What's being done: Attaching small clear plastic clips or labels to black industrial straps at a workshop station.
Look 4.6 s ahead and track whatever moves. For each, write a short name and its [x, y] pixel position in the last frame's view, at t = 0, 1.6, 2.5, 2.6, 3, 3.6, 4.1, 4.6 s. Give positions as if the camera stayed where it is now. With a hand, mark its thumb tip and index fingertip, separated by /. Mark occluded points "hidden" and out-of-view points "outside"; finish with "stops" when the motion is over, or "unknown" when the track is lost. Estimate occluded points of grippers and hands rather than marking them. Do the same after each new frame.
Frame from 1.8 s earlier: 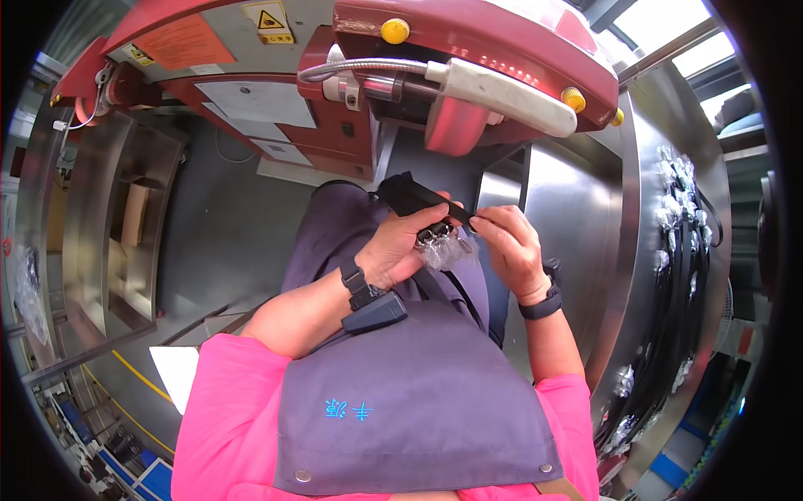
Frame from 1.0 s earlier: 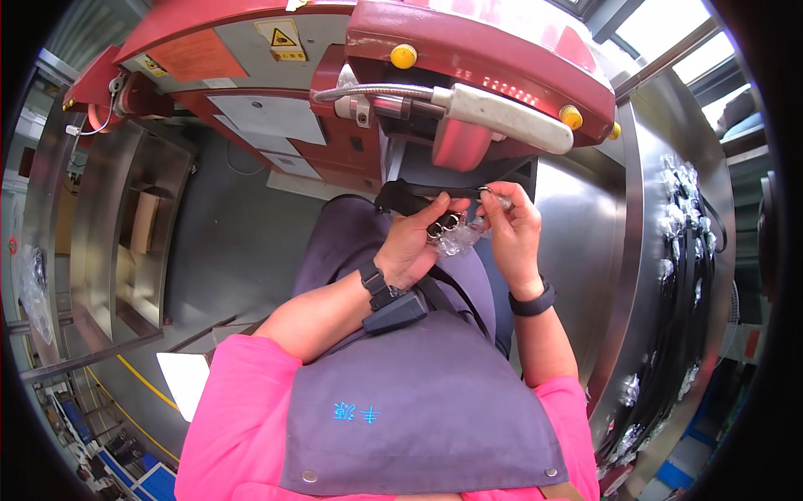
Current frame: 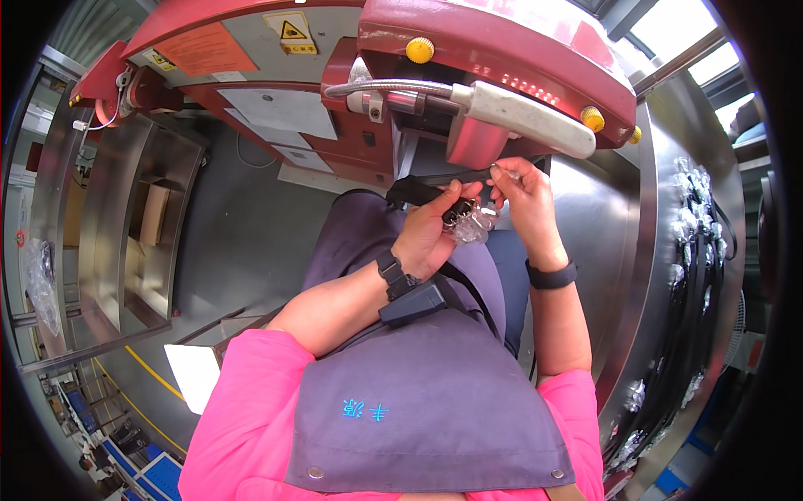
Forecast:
bunch of black straps with plastic-wrapped clips: [430, 192] [431, 193] [433, 190] [435, 189] [448, 202] [457, 224] [458, 233] [436, 223]
left hand: [453, 181]/[468, 183] [456, 186]/[470, 187] [459, 180]/[472, 179] [462, 180]/[475, 179] [478, 203]/[491, 196] [480, 225]/[491, 236] [485, 239]/[492, 249] [462, 219]/[474, 219]
right hand: [494, 170]/[493, 167] [499, 180]/[497, 178] [499, 169]/[498, 168] [502, 170]/[501, 167] [523, 204]/[526, 195] [529, 227]/[504, 236] [565, 209]/[534, 215] [477, 259]/[483, 259]

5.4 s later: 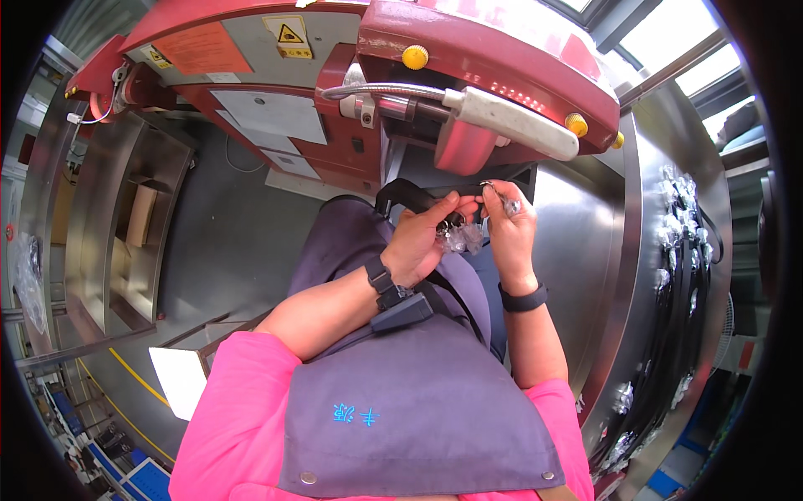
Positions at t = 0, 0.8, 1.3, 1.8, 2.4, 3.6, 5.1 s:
bunch of black straps with plastic-wrapped clips: [423, 200] [421, 195] [423, 194] [435, 198] [429, 214] [417, 196] [431, 222]
left hand: [452, 195]/[465, 196] [449, 187]/[461, 187] [453, 186]/[466, 185] [461, 189]/[475, 191] [452, 220]/[459, 213] [445, 189]/[454, 189] [459, 223]/[469, 222]
right hand: [487, 190]/[482, 188] [482, 177]/[478, 177] [486, 175]/[483, 173] [497, 189]/[493, 182] [489, 240]/[491, 224] [482, 177]/[480, 177] [502, 224]/[513, 224]

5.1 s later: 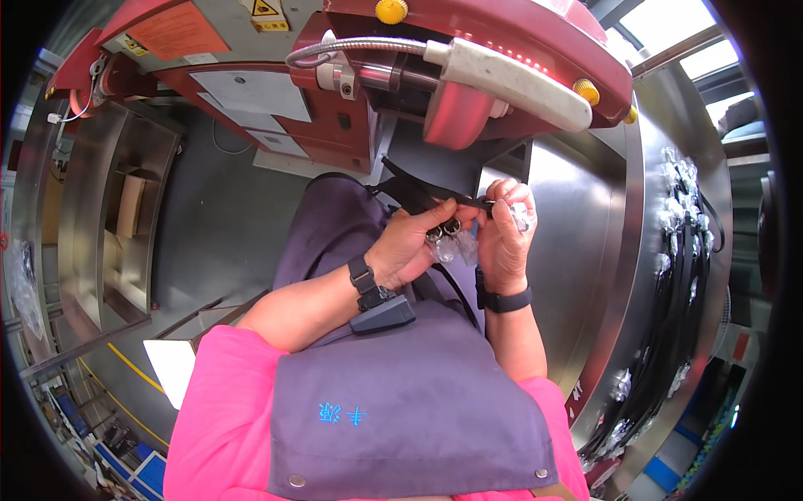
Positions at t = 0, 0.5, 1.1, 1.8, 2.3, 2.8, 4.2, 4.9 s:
bunch of black straps with plastic-wrapped clips: [419, 200] [424, 210] [430, 220] [413, 179] [404, 176] [404, 174] [415, 195] [403, 179]
left hand: [450, 201]/[461, 200] [458, 215]/[466, 209] [473, 232]/[481, 224] [440, 173]/[449, 167] [434, 167]/[444, 166] [435, 166]/[441, 163] [442, 205]/[448, 191] [431, 174]/[441, 175]
right hand: [497, 202]/[509, 202] [542, 225]/[516, 220] [545, 238]/[523, 235] [488, 163]/[485, 163] [481, 152]/[477, 150] [479, 147]/[476, 145] [486, 213]/[501, 205] [479, 169]/[483, 166]

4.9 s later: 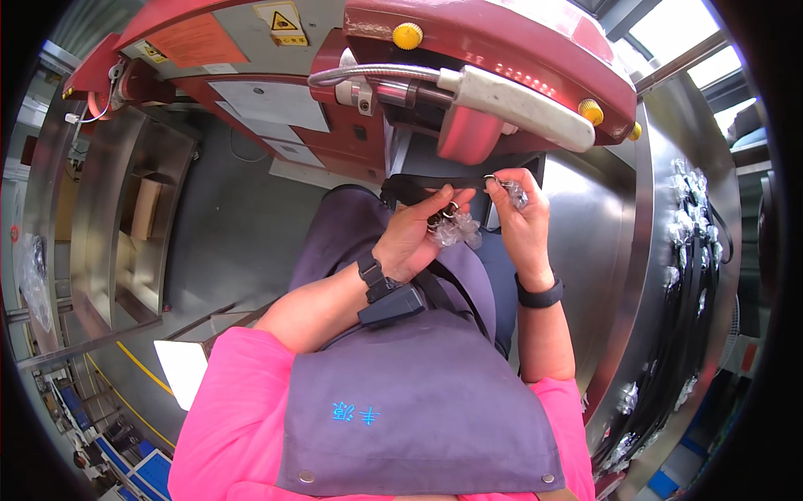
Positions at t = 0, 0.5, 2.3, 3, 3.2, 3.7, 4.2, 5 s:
bunch of black straps with plastic-wrapped clips: [418, 193] [416, 187] [429, 215] [421, 195] [417, 192] [418, 188] [421, 186] [422, 199]
left hand: [445, 188]/[455, 189] [444, 178]/[454, 181] [458, 217]/[457, 220] [450, 189]/[457, 190] [447, 184]/[454, 185] [446, 179]/[453, 181] [451, 175]/[458, 179] [445, 202]/[450, 198]
right hand: [491, 184]/[495, 181] [488, 169]/[491, 169] [498, 234]/[500, 220] [496, 190]/[494, 187] [492, 178]/[490, 178] [489, 169]/[488, 167] [494, 166]/[493, 164] [487, 220]/[493, 208]

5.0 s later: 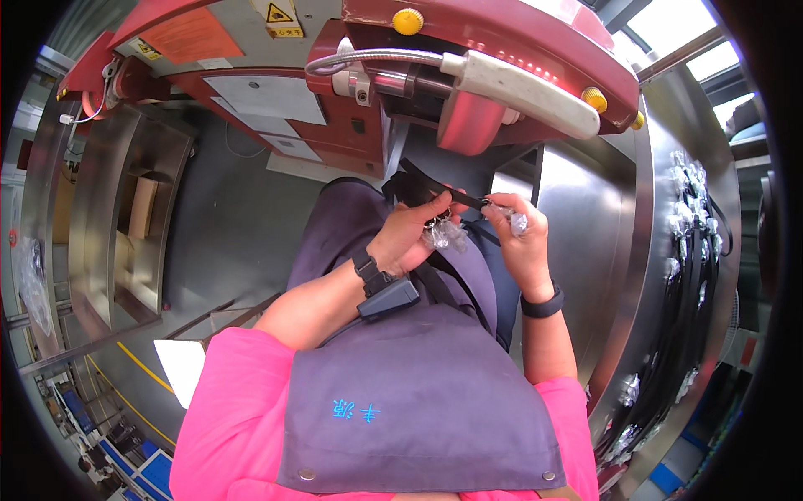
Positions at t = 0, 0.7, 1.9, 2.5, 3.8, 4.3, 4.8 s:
bunch of black straps with plastic-wrapped clips: [422, 190] [417, 180] [447, 196] [435, 201] [422, 178] [420, 177] [428, 177]
left hand: [444, 193]/[450, 190] [444, 174]/[456, 175] [476, 191]/[493, 195] [454, 190]/[480, 196] [450, 169]/[458, 169] [448, 167]/[456, 169] [457, 165]/[469, 166]
right hand: [487, 212]/[493, 199] [490, 166]/[492, 166] [525, 171]/[531, 178] [467, 224]/[466, 214] [490, 162]/[489, 161] [487, 158]/[486, 159] [498, 157]/[495, 157]

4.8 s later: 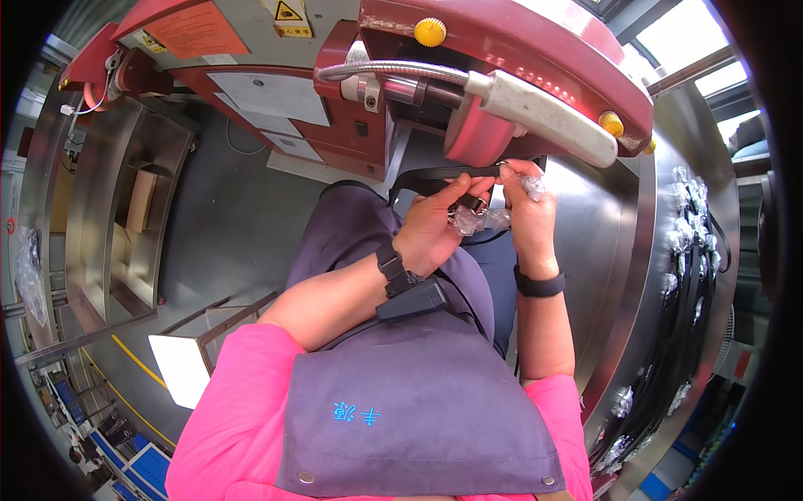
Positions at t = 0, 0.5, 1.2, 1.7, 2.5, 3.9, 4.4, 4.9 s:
bunch of black straps with plastic-wrapped clips: [433, 185] [442, 195] [430, 193] [429, 190] [437, 186] [441, 212] [426, 192] [426, 189]
left hand: [463, 175]/[475, 177] [459, 200]/[470, 200] [458, 188]/[473, 189] [457, 181]/[473, 182] [467, 177]/[480, 176] [469, 211]/[484, 211] [456, 184]/[470, 184] [453, 180]/[469, 179]
right hand: [504, 168]/[501, 168] [493, 222]/[491, 204] [499, 181]/[499, 183] [497, 172]/[497, 170] [506, 167]/[506, 166] [509, 219]/[511, 214] [501, 176]/[500, 175] [499, 169]/[498, 165]

